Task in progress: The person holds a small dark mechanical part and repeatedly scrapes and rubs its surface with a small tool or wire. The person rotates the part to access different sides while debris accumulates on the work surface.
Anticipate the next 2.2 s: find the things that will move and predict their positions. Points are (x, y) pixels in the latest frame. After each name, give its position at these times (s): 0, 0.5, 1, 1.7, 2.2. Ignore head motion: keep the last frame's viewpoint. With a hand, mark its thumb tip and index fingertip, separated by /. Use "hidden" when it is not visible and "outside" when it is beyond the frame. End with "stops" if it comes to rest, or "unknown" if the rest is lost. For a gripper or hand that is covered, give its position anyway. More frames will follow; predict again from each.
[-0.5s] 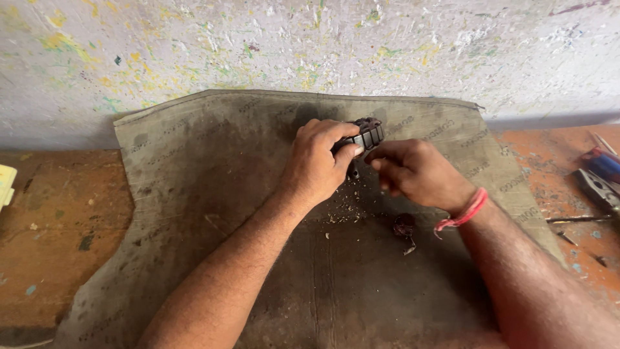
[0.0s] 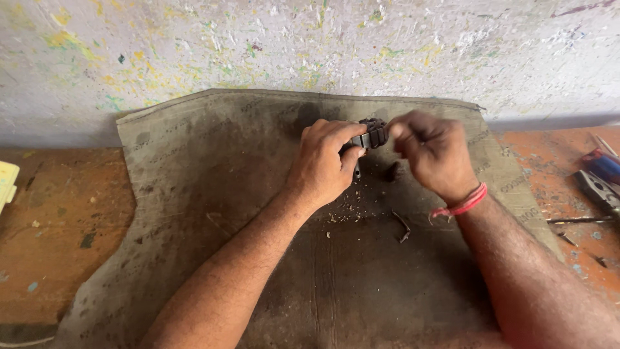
small bundle of dark copper wire: (393, 172) (389, 173) (394, 170) (405, 179) (396, 179)
right hand: (394, 128)/(391, 132) (424, 103)/(414, 108) (438, 94)/(428, 104) (383, 145)/(378, 147) (415, 116)/(407, 127)

